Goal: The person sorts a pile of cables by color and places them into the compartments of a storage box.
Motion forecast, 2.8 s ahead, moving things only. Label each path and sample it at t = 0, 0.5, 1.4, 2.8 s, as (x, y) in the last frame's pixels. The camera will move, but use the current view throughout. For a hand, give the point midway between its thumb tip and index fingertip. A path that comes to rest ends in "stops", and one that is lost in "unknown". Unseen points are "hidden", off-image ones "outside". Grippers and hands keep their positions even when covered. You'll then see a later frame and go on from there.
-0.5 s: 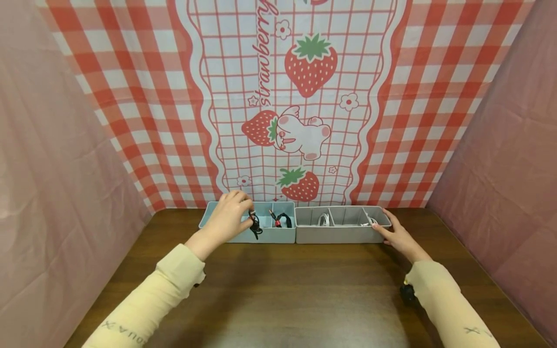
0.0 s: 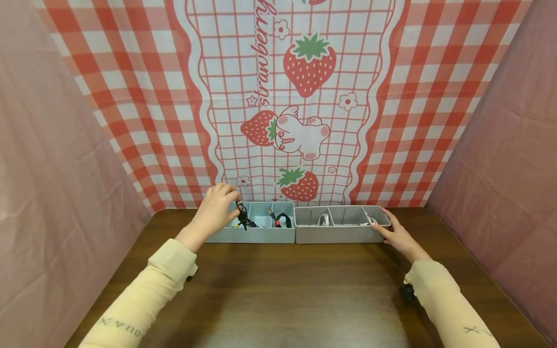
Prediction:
coiled black cable: (243, 216) (231, 210) (217, 208) (213, 218)
left hand: (246, 206) (233, 200) (218, 198) (214, 212)

